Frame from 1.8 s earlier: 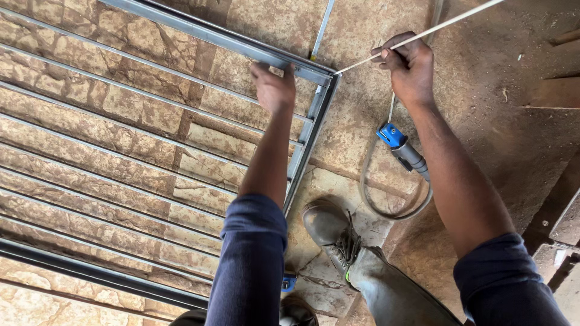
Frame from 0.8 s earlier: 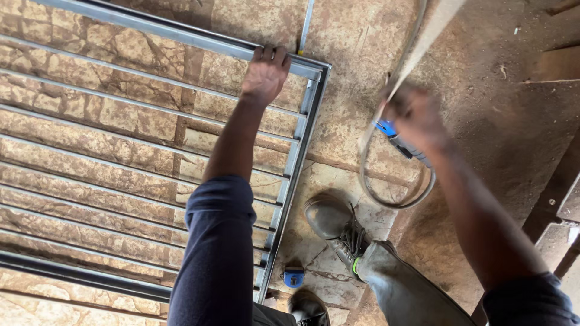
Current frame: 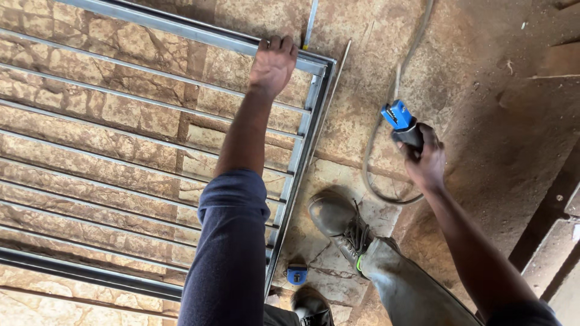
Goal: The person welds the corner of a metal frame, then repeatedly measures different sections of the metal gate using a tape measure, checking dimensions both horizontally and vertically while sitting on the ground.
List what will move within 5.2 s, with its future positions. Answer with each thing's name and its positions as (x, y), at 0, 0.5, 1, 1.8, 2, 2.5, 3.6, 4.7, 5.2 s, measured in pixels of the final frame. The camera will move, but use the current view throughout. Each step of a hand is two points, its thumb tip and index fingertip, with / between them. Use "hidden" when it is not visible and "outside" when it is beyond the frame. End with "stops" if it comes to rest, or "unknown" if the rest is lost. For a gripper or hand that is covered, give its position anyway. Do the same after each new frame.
blue and black welding electrode holder: (405, 127) (346, 129) (346, 129) (350, 121) (351, 121) (352, 122) (348, 126) (391, 110) (391, 110)
left hand: (283, 57)/(284, 45) (296, 55)/(289, 40) (285, 59)/(287, 48) (283, 58)/(285, 52) (282, 58)/(286, 50) (285, 61)/(286, 53) (285, 58)/(287, 44) (289, 57)/(292, 45) unknown
right hand: (400, 141)/(415, 124) (354, 147)/(356, 122) (354, 150)/(355, 126) (358, 140)/(363, 113) (359, 141)/(365, 114) (358, 142)/(365, 113) (360, 146)/(359, 121) (297, 127)/(298, 116) (293, 111)/(300, 109)

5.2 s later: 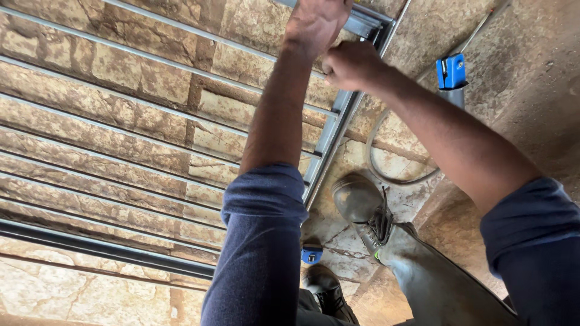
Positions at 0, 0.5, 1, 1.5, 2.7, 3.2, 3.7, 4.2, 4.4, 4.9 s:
blue and black welding electrode holder: (452, 89) (452, 89) (453, 97) (389, 102) (387, 113) (396, 109) (404, 107) (405, 104) (406, 101) (421, 99)
right hand: (327, 81)/(337, 80) (317, 169)/(318, 146) (432, 108)/(451, 90) (384, 121)/(398, 92) (383, 128)/(389, 102) (385, 128)/(396, 102) (389, 125)/(404, 94) (386, 123)/(408, 101) (388, 122)/(408, 100) (395, 120)/(412, 90)

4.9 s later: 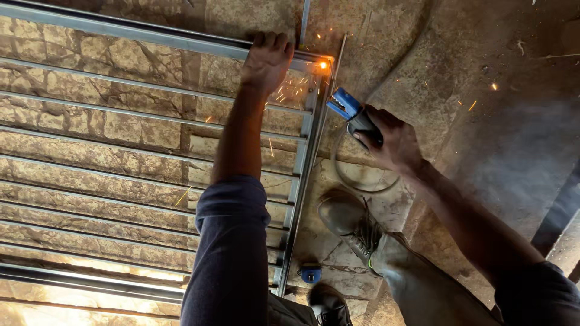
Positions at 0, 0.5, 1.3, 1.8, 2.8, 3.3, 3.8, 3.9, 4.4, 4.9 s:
blue and black welding electrode holder: (358, 116) (357, 118) (448, 85) (456, 105) (449, 170) stops
blue tape measure: (310, 273) (310, 273) (310, 273) (310, 273) (296, 272) (297, 287) (298, 307) (297, 318) outside outside
left hand: (281, 56)/(283, 46) (290, 50)/(287, 44) (279, 55)/(283, 45) (279, 58)/(280, 48) (326, 268)/(324, 249) (317, 278)/(317, 264) (319, 284)/(317, 267) (315, 281)/(318, 270) (259, 282)/(254, 267) (227, 285)/(200, 264)
right hand: (356, 136)/(365, 107) (356, 139)/(366, 111) (439, 100)/(449, 81) (461, 124)/(479, 104) (473, 116)/(510, 100) (311, 251)/(300, 228) (297, 228)/(282, 213) (291, 229)/(276, 216) (282, 239)/(273, 232) (234, 259)/(228, 248)

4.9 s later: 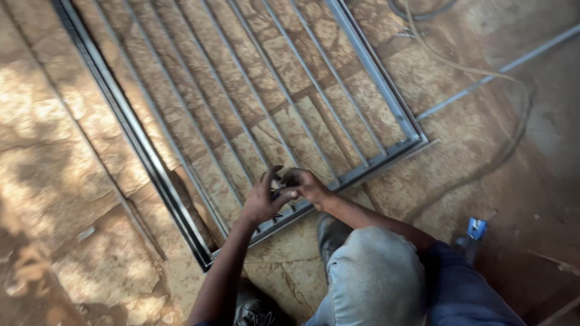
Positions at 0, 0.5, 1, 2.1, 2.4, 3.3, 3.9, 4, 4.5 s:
blue tape measure: (275, 187) (140, 214) (180, 228) (148, 253) (148, 253) (152, 251) (152, 245) (153, 245) (148, 245)
left hand: (297, 193)/(279, 164) (162, 208)/(155, 198) (189, 229)/(181, 229) (175, 236)/(167, 244) (178, 236)/(169, 242) (180, 234)/(170, 244) (188, 229)/(167, 239) (182, 229)/(171, 235) (182, 227)/(173, 229)
right hand: (283, 189)/(283, 179) (394, 121)/(399, 117) (359, 138)/(357, 141) (363, 129)/(362, 129) (364, 127)/(362, 125) (362, 129)/(362, 128) (361, 128)/(362, 127) (362, 127)/(363, 126) (368, 126)/(368, 127)

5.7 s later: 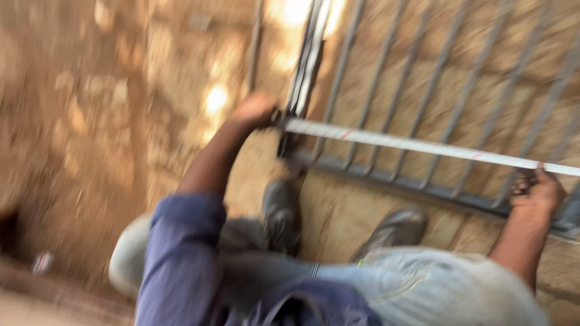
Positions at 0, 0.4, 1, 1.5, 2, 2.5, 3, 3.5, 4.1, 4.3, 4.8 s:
blue tape measure: (270, 118) (259, 137) (336, 126) (300, 178) (320, 142) (302, 211) (320, 162) (337, 140) (339, 140) (336, 136) (340, 127)
left hand: (278, 124)/(274, 117) (276, 139)/(271, 138) (355, 115)/(341, 124) (311, 167)/(308, 176) (331, 130)/(317, 136) (311, 202)/(308, 200) (332, 147)/(324, 154) (349, 124)/(342, 132) (351, 123)/(346, 131) (348, 121)/(342, 127) (351, 112)/(340, 117)
right hand: (544, 161)/(542, 160) outside (431, 11)/(426, 13) outside outside outside (404, 7)/(403, 5) outside/(409, 7) (405, 0)/(403, 9) (397, 5)/(402, 8) (390, 13)/(391, 19)

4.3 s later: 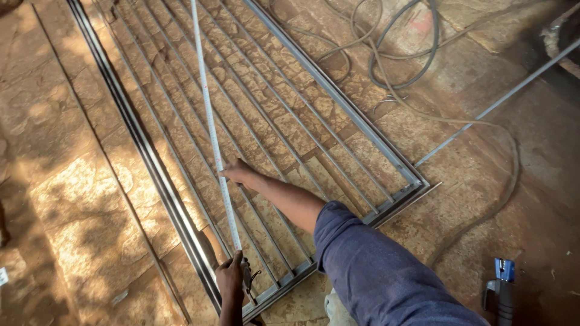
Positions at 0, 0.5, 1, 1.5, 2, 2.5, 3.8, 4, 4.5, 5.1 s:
blue tape measure: (241, 268) (237, 260) (231, 257) (198, 309) outside outside (263, 258) (321, 230) (389, 215) (415, 213)
left hand: (239, 252)/(241, 258) (236, 245)/(234, 253) (229, 240)/(229, 249) (200, 293)/(194, 308) (191, 317)/outside (191, 314)/(181, 324) (262, 240)/(257, 245) (318, 218)/(305, 217) (298, 239)/(286, 246) (271, 278)/(262, 268)
right hand: (220, 173)/(225, 171) (220, 178)/(223, 179) (216, 182)/(218, 181) (228, 166)/(231, 163) (230, 157)/(232, 165) (231, 158)/(233, 165) (302, 256)/(298, 231) (324, 244)/(324, 212) (382, 218)/(387, 200) (411, 217)/(413, 202)

